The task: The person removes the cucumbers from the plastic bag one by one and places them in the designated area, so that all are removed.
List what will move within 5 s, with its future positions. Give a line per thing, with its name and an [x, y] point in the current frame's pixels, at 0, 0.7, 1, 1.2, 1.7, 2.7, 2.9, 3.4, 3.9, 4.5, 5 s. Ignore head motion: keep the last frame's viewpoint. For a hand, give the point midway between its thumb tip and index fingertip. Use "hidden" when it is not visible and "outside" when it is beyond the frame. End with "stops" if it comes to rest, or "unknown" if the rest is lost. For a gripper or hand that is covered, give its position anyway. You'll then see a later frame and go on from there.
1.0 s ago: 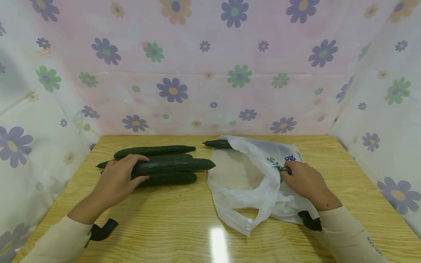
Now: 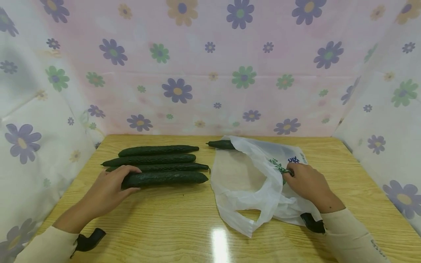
straight green cucumber: [157, 178] [152, 189] [152, 189] [152, 190] [133, 191] stops
left hand: [143, 182] [138, 191] [139, 193] [139, 196] [141, 196] [179, 174] [189, 171] [208, 161] [223, 149] [227, 138] [224, 139]

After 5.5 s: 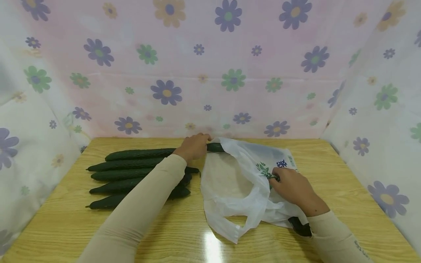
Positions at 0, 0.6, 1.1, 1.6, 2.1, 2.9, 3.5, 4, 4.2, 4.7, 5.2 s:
long curved green cucumber: [216, 148] [216, 147] [217, 148] [218, 151] [218, 145] [217, 142] [208, 141] [189, 145] [181, 145] [165, 160] [153, 173]
left hand: [213, 143] [214, 146] [216, 148] [218, 153] [217, 146] [209, 141] [187, 138] [163, 143] [152, 145] [130, 160] [116, 174]

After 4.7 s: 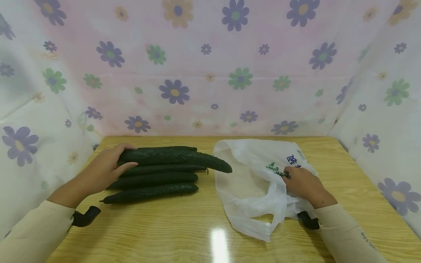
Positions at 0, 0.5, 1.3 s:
long curved green cucumber: [174, 157] [163, 169] hidden
left hand: [141, 157] [128, 171] unknown

